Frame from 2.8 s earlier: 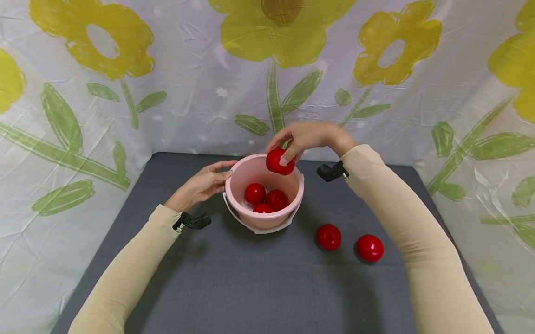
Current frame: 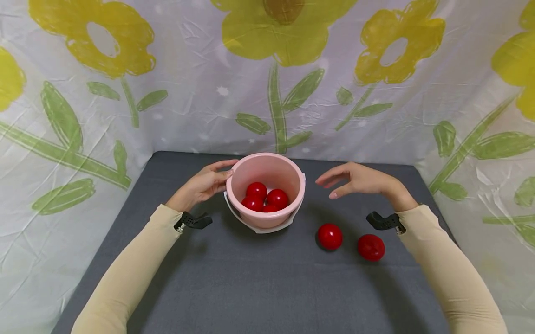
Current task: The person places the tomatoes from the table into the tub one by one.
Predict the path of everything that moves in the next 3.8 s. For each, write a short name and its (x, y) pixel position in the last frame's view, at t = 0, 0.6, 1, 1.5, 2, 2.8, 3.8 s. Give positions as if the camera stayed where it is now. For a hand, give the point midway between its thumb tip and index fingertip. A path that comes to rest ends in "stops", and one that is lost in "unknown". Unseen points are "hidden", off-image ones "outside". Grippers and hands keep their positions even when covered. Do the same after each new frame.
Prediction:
red tomato: (329, 237) (329, 237) (329, 236) (330, 236) (339, 210) (331, 175) (303, 160)
right hand: (318, 190) (321, 221) (321, 232) (322, 231) (332, 205) (324, 170) (295, 154)

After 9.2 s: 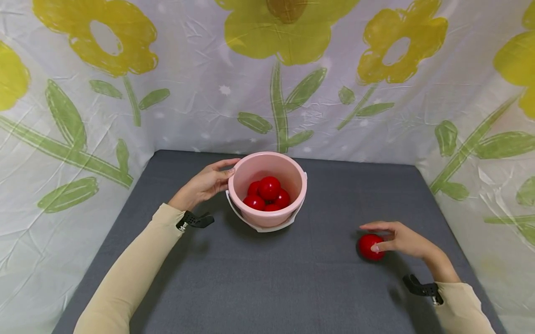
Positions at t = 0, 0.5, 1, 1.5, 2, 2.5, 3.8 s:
red tomato: (372, 246) (372, 246) (369, 235) (360, 212) (345, 191) (323, 174) (264, 167)
right hand: (361, 237) (360, 242) (358, 231) (349, 209) (334, 189) (312, 170) (251, 163)

